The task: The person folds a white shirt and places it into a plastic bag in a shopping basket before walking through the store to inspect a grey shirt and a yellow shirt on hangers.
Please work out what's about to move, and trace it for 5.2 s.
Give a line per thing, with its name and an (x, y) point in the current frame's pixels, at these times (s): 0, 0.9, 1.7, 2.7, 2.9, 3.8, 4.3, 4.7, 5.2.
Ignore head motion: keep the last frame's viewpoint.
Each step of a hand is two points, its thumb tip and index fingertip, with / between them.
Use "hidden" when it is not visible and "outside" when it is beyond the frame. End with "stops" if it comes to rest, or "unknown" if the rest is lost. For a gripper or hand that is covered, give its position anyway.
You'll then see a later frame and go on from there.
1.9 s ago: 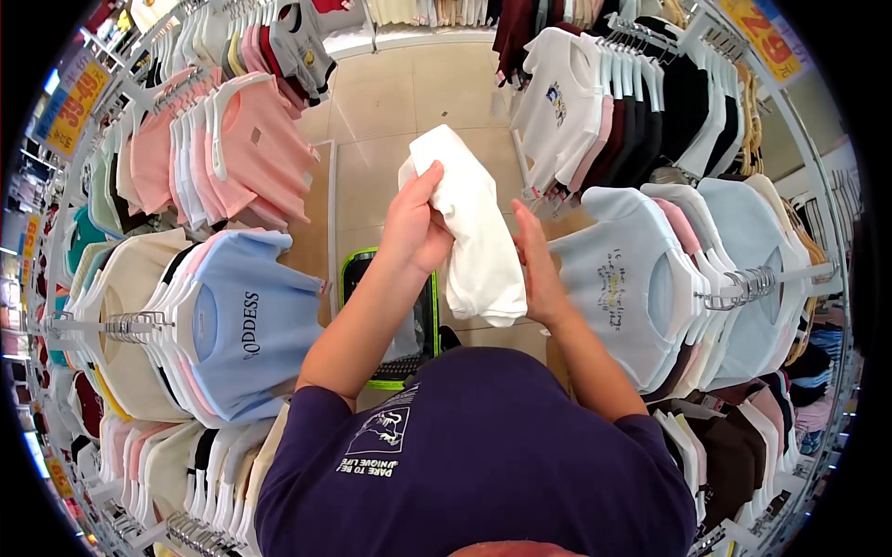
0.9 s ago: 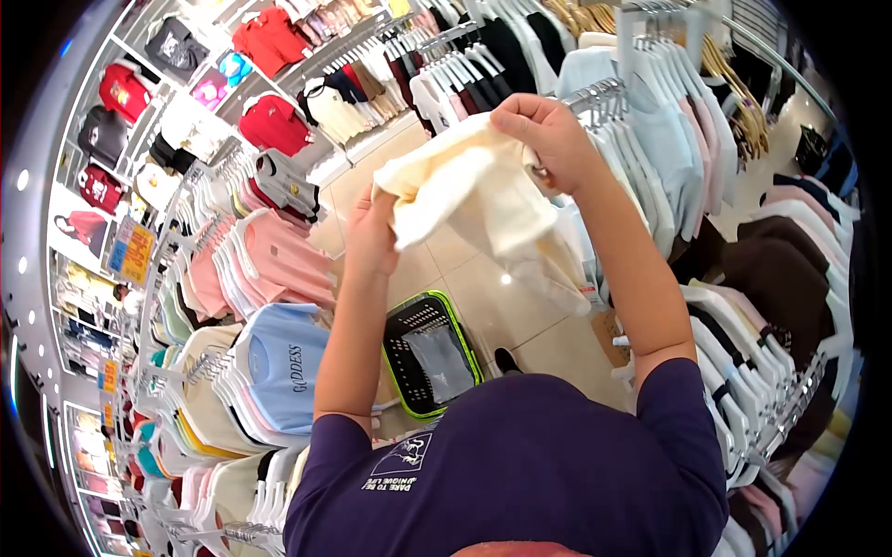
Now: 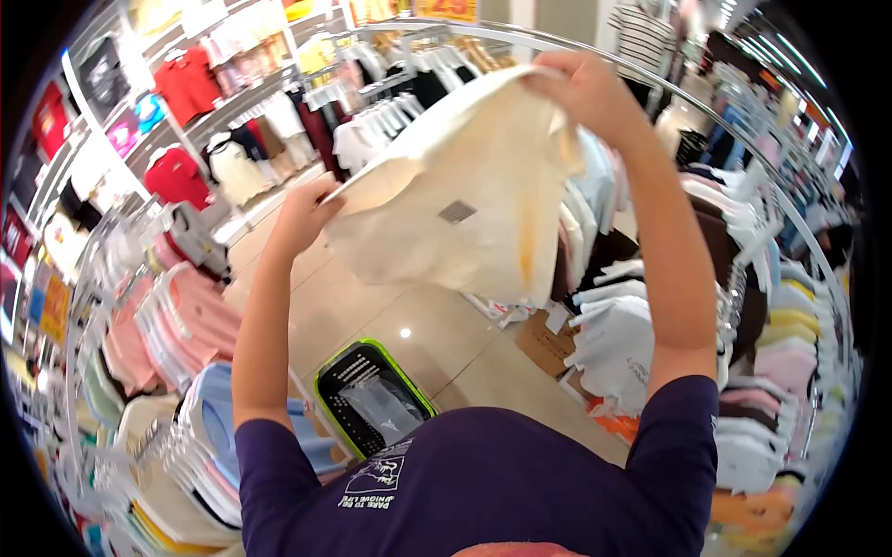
white T-shirt: (460, 202) (560, 443) (603, 487) (478, 444) (482, 435) (451, 330) (426, 276) (362, 238) (310, 208)
left hand: (341, 203)/(337, 200) (494, 387)/(499, 384) (544, 452)/(552, 447) (507, 448)/(509, 441) (466, 426)/(467, 415) (415, 321)/(416, 317) (405, 268)/(405, 265) (348, 246)/(349, 244) (287, 210)/(287, 212)
right hand: (525, 81)/(532, 86) (630, 453)/(632, 457) (650, 505)/(647, 511) (523, 436)/(524, 423) (509, 416)/(501, 405) (499, 321)/(495, 323) (451, 266)/(449, 271) (404, 233)/(402, 237) (323, 192)/(325, 197)

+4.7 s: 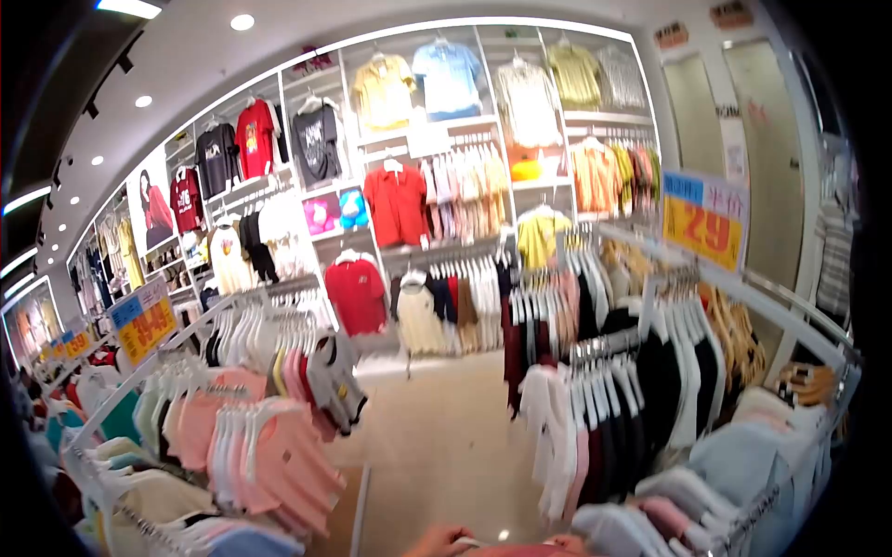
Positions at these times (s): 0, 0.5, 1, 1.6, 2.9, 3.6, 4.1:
white T-shirt: (484, 550) (454, 461) (425, 390) (393, 342) (336, 308) (292, 320) (262, 318)
left hand: (466, 543)/(469, 538) (428, 449)/(428, 449) (403, 393)/(402, 395) (374, 337)/(374, 338) (323, 310)/(323, 313) (288, 329)/(289, 330) (256, 321)/(256, 323)
right hand: (540, 549)/(536, 548) (479, 447)/(480, 452) (429, 369)/(429, 372) (410, 337)/(409, 339) (345, 300)/(345, 302) (292, 310)/(294, 312) (263, 313)/(264, 313)

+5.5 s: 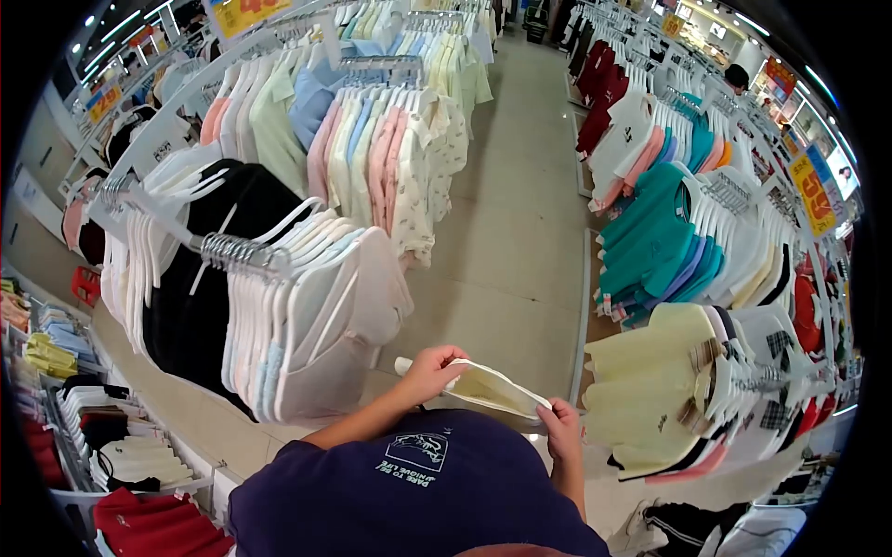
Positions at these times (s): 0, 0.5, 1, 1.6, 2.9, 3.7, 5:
white T-shirt: (491, 391) (502, 355) (374, 471) (399, 437) (482, 341) (466, 363) (535, 216)
left hand: (467, 365)/(469, 364) (474, 361)/(472, 362) (351, 479)/(350, 474) (372, 442)/(374, 438) (456, 351)/(455, 352) (439, 381)/(438, 382) (529, 213)/(526, 215)
right hand: (539, 407)/(538, 411) (541, 331)/(543, 335) (389, 454)/(395, 455) (417, 421)/(421, 424) (501, 314)/(499, 320) (481, 333)/(483, 338) (546, 214)/(544, 222)

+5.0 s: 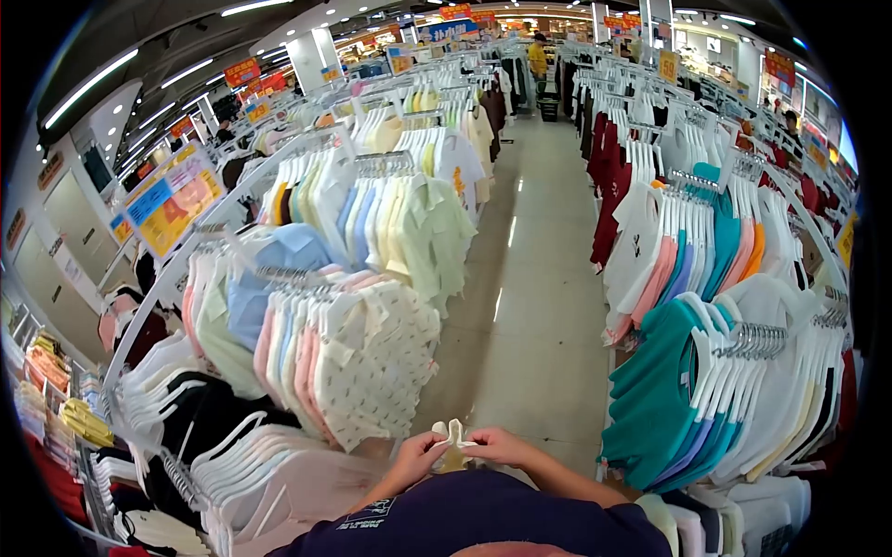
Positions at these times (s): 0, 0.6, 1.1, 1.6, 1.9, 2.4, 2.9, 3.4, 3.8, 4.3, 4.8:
white T-shirt: (453, 448) (490, 286) (532, 212) (534, 165) (533, 142) (540, 124) (530, 107) (530, 90) (536, 85) (532, 80) (522, 74)
left hand: (445, 445)/(447, 443) (481, 278)/(481, 281) (518, 211)/(518, 214) (520, 166)/(521, 168) (521, 138)/(521, 140) (529, 121)/(530, 123) (528, 108)/(528, 110) (528, 88)/(529, 90) (534, 84)/(534, 85) (528, 79)/(528, 80) (517, 72)/(517, 73)
right hand: (462, 450)/(464, 454) (501, 287)/(503, 292) (544, 205)/(546, 209) (542, 158)/(544, 161) (543, 139)/(544, 142) (550, 122)/(551, 124) (533, 104)/(533, 107) (534, 90)/(533, 92) (539, 84)/(538, 85) (534, 79)/(534, 80) (527, 72)/(528, 73)

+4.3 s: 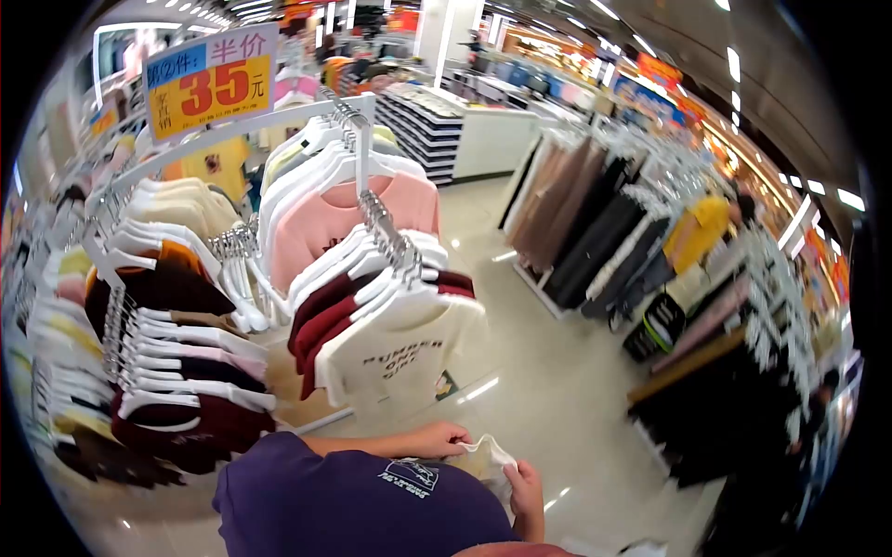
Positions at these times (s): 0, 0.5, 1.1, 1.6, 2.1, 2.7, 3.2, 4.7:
white T-shirt: (485, 464) (568, 340) (549, 245) (492, 184) (448, 156) (400, 142) (346, 129) (219, 159)
left hand: (466, 452)/(468, 450) (552, 320)/(552, 320) (522, 240)/(520, 241) (468, 180)/(467, 180) (432, 153)/(430, 154) (387, 143)/(386, 145) (332, 131)/(330, 132) (219, 160)/(218, 163)
right hand: (507, 468)/(502, 469) (599, 342)/(598, 348) (562, 232)/(564, 235) (507, 178)/(509, 180) (458, 151)/(460, 152) (403, 135)/(405, 136) (353, 123)/(354, 125) (221, 156)/(222, 159)

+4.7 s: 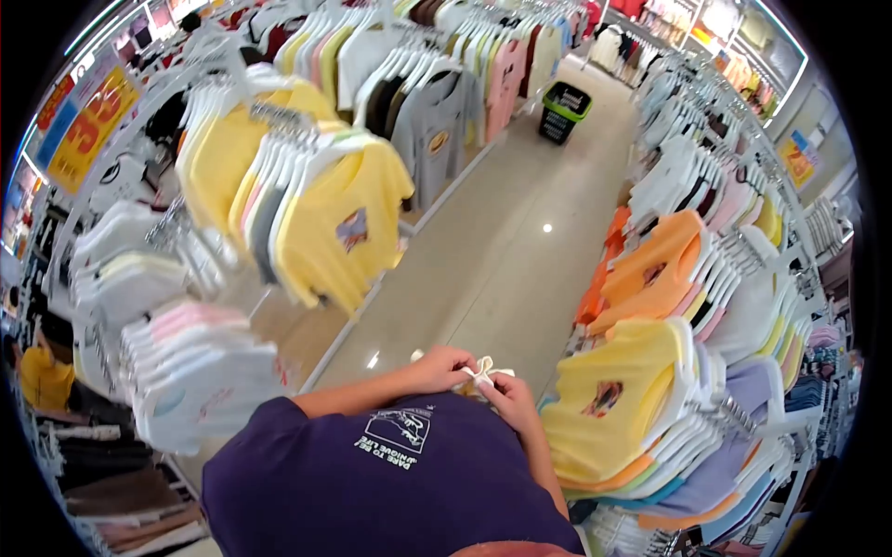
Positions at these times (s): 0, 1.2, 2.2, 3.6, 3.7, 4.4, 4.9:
white T-shirt: (479, 379) (568, 143) (595, 85) (614, 48) (612, 47) (607, 38) (593, 30)
left hand: (472, 375)/(475, 371) (562, 139)/(560, 140) (594, 85)/(595, 87) (605, 37)/(605, 37) (604, 38)/(604, 37) (601, 33)/(600, 32) (586, 24)/(585, 24)
right hand: (482, 386)/(480, 386) (572, 142)/(570, 147) (599, 84)/(597, 86) (624, 54)/(621, 54) (623, 53)/(620, 53) (610, 39)/(609, 40) (594, 29)/(591, 28)

